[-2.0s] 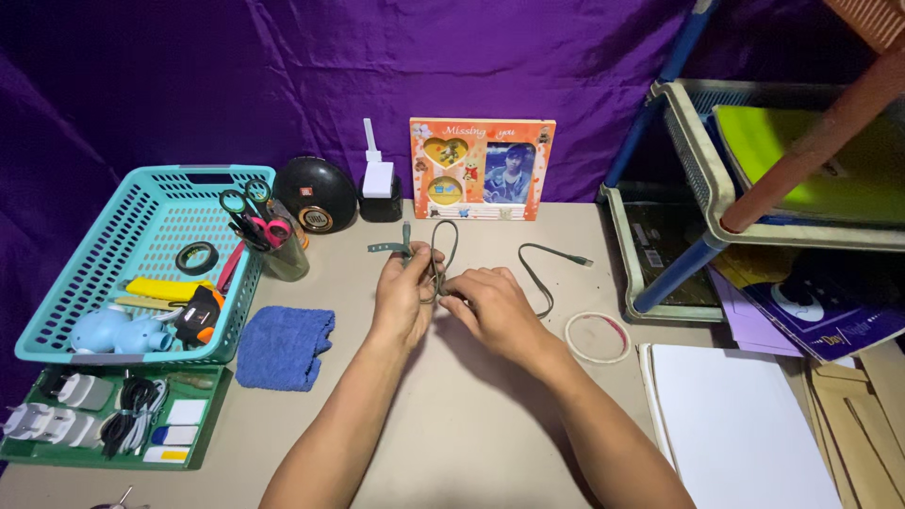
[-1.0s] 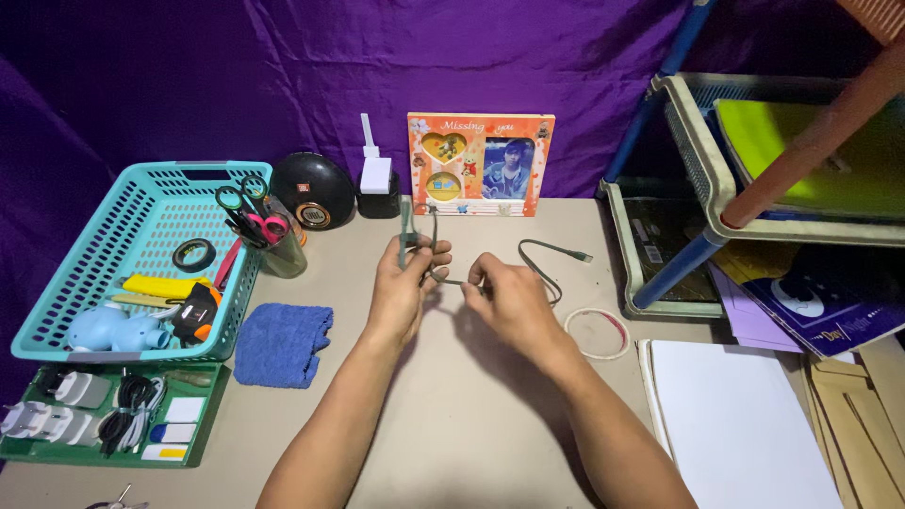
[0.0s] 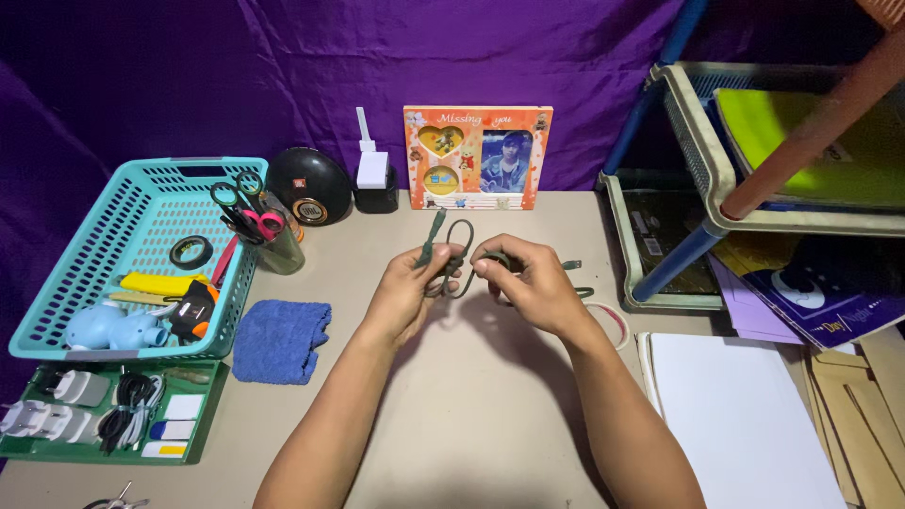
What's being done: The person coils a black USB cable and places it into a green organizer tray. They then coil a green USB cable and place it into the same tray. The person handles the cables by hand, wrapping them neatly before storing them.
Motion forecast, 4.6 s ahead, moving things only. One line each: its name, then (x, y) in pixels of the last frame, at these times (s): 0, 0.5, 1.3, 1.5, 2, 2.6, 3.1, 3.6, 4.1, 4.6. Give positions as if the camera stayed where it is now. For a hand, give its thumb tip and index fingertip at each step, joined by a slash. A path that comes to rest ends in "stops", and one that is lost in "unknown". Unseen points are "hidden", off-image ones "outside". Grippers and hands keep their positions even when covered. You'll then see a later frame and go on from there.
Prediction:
green USB cable: (474, 266) (472, 264) (469, 296) (462, 291) (470, 302) (451, 288) (463, 269) (482, 279) stops
left hand: (446, 247)/(462, 251) (441, 243)/(456, 258) (449, 256)/(447, 241) (423, 246)/(419, 232) (411, 238)/(419, 234) (426, 240)/(461, 242) (471, 280)/(473, 254) (450, 258)/(456, 242) (464, 267)/(460, 239) (426, 248)/(430, 231)
right hand: (476, 264)/(474, 266) (473, 260)/(473, 252) (509, 248)/(509, 242) (532, 258)/(542, 243) (540, 247)/(539, 242) (509, 252)/(501, 251) (477, 247)/(473, 256) (498, 235)/(492, 248) (481, 253)/(479, 250) (493, 243)/(495, 254)

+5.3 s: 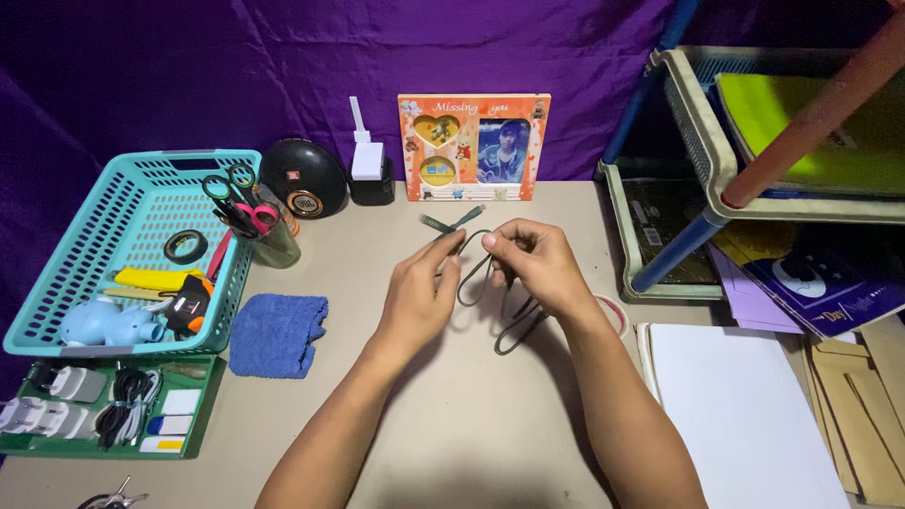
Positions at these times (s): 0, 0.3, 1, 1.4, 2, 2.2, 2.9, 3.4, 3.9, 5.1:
green USB cable: (479, 267) (476, 262) (469, 268) (464, 267) (471, 270) (465, 265) (468, 269) (463, 270) (462, 278) (465, 282)
left hand: (455, 260)/(461, 235) (460, 264)/(467, 264) (448, 252)/(462, 253) (444, 248)/(460, 247) (442, 253)/(467, 248) (446, 254)/(473, 248) (412, 240)/(458, 248) (440, 246)/(460, 232) (450, 263)/(469, 241) (457, 278)/(465, 260)
right hand: (486, 240)/(488, 252) (488, 243)/(484, 237) (485, 244)/(483, 243) (484, 245)/(482, 238) (489, 243)/(482, 242) (473, 251)/(470, 249) (467, 259)/(472, 242) (467, 254)/(471, 235) (478, 293)/(463, 283) (479, 254)/(470, 250)

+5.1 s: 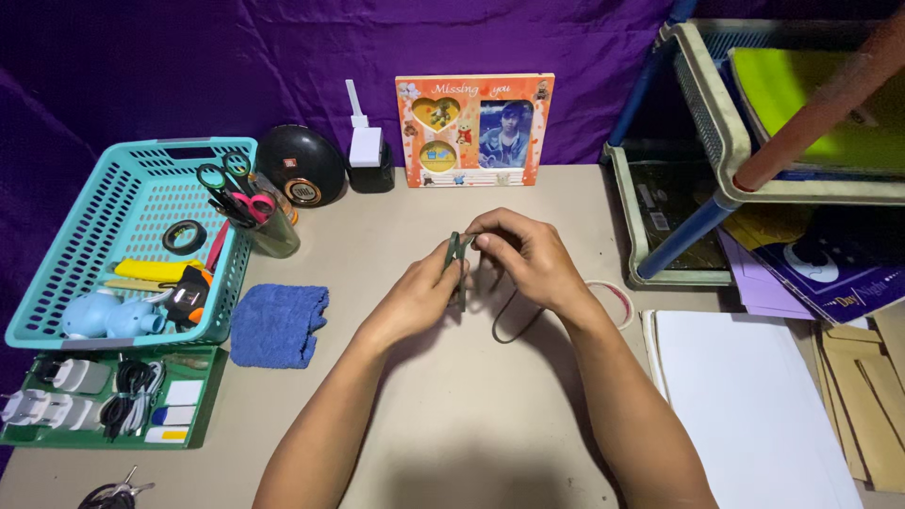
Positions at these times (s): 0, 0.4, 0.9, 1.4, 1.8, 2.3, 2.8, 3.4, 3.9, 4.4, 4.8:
green USB cable: (467, 269) (471, 267) (466, 255) (471, 245) (477, 244) (476, 251) (474, 260) (472, 269) (463, 256) (452, 255) (465, 254)
left hand: (458, 264)/(467, 246) (466, 272)/(472, 250) (463, 263)/(451, 223) (458, 246)/(448, 232) (471, 256)/(467, 242) (441, 240)/(447, 230) (473, 275)/(472, 275) (459, 252)/(472, 273) (425, 231)/(434, 218) (422, 225)/(425, 201) (458, 246)/(459, 225)
right hand: (481, 239)/(472, 235) (485, 235)/(476, 233) (485, 234)/(484, 237) (496, 225)/(499, 242) (500, 213)/(493, 232) (491, 229)/(490, 236) (497, 228)/(499, 232) (477, 241)/(470, 235) (489, 249)/(474, 234) (472, 248)/(472, 242) (473, 251)/(478, 259)

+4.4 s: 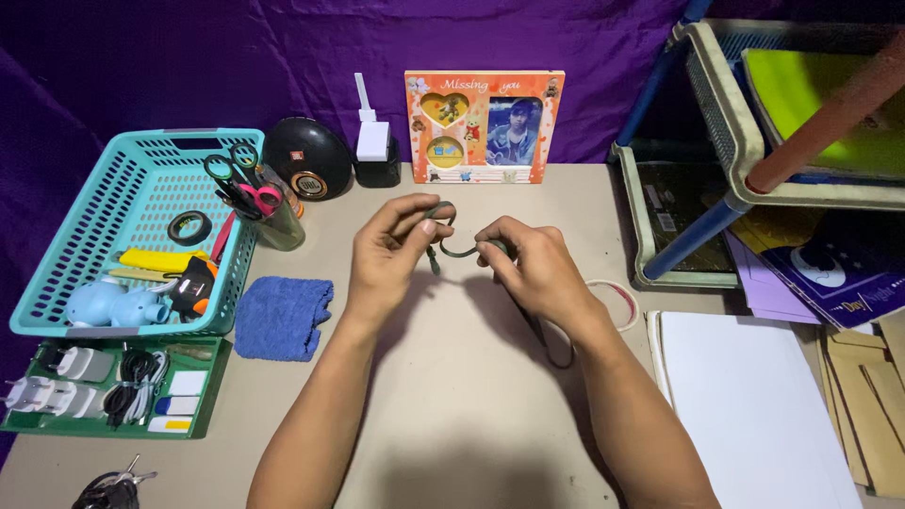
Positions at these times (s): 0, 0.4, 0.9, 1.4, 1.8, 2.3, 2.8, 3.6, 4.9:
green USB cable: (461, 253) (474, 252) (487, 240) (494, 261) (494, 261) (495, 270) (498, 250) (498, 290) (480, 245)
left hand: (432, 223)/(435, 198) (467, 244)/(468, 223) (484, 266)/(482, 227) (480, 265)/(490, 260) (470, 260)/(496, 252) (482, 278)/(497, 279) (481, 267)/(474, 257) (475, 294)/(461, 312) (466, 254)/(474, 259)
right hand: (481, 246)/(481, 241) (482, 249)/(486, 258) (499, 233)/(501, 242) (507, 228)/(507, 215) (510, 233)/(511, 227) (499, 241)/(501, 238) (510, 235)/(506, 223) (524, 287)/(528, 305) (509, 227)/(510, 212)

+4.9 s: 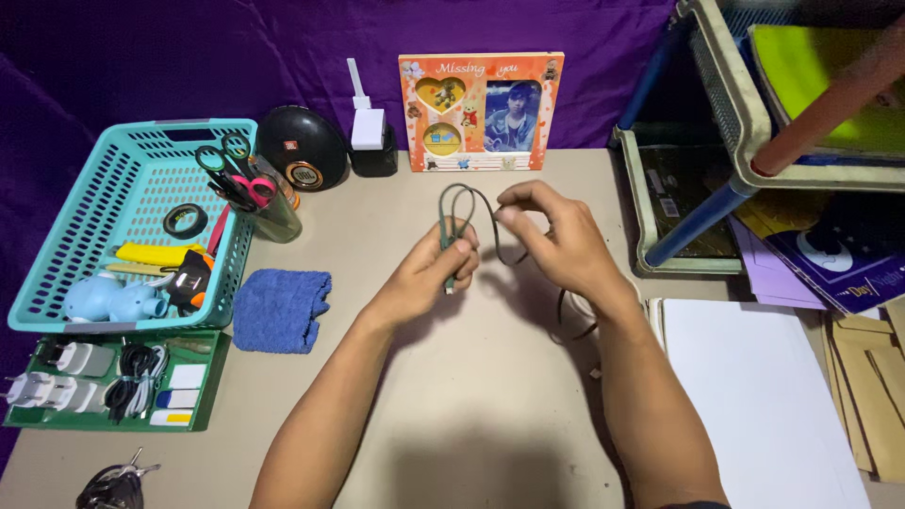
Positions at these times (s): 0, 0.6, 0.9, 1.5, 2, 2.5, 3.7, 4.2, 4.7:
green USB cable: (478, 233) (439, 225) (439, 226) (432, 239) (465, 245) (480, 251) (482, 256) (484, 258) (477, 249)
left hand: (463, 243)/(472, 248) (448, 225)/(449, 221) (451, 226)/(450, 234) (421, 211)/(428, 207) (459, 233)/(458, 238) (466, 235)/(478, 253) (487, 262)/(494, 271) (488, 263)/(492, 273) (478, 255)/(482, 262)
right hand: (507, 215)/(508, 199) (482, 259)/(458, 242) (483, 258)/(451, 244) (490, 248)/(487, 232) (507, 217)/(512, 217) (511, 213)/(512, 215) (490, 225)/(496, 223) (489, 225)/(496, 225) (488, 224)/(489, 215)

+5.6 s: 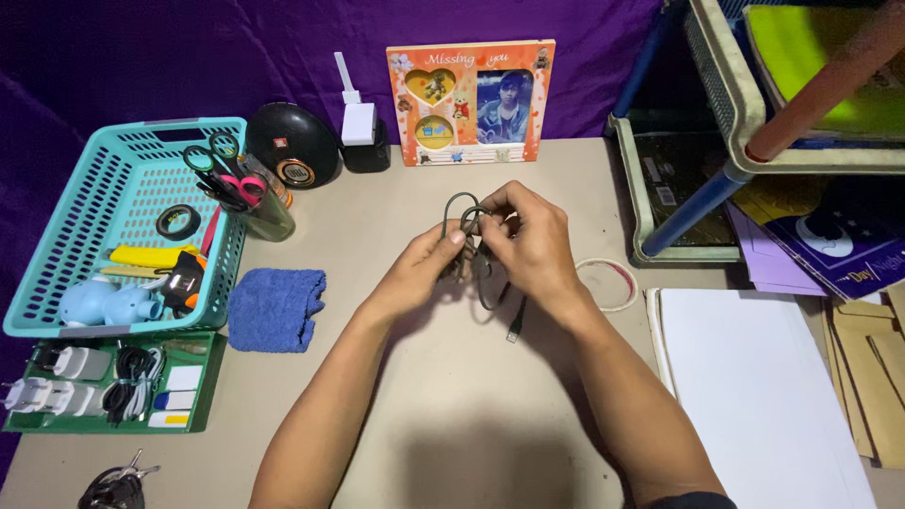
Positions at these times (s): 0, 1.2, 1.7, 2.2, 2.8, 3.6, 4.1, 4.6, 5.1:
green USB cable: (471, 243) (462, 239) (418, 222) (418, 220) (411, 221) (425, 232) (445, 250) (449, 254) (450, 257)
left hand: (457, 235)/(481, 235) (459, 231)/(470, 226) (415, 205)/(422, 201) (406, 200)/(422, 194) (407, 198)/(423, 186) (428, 212)/(444, 208) (452, 240)/(459, 251) (457, 251)/(470, 256) (461, 258)/(475, 256)
right hand: (485, 217)/(489, 207) (478, 208)/(482, 204) (432, 264)/(450, 233) (440, 250)/(441, 241) (429, 284)/(431, 269) (463, 273)/(452, 262) (481, 254)/(475, 245) (475, 260)/(481, 246) (469, 247)/(471, 234)

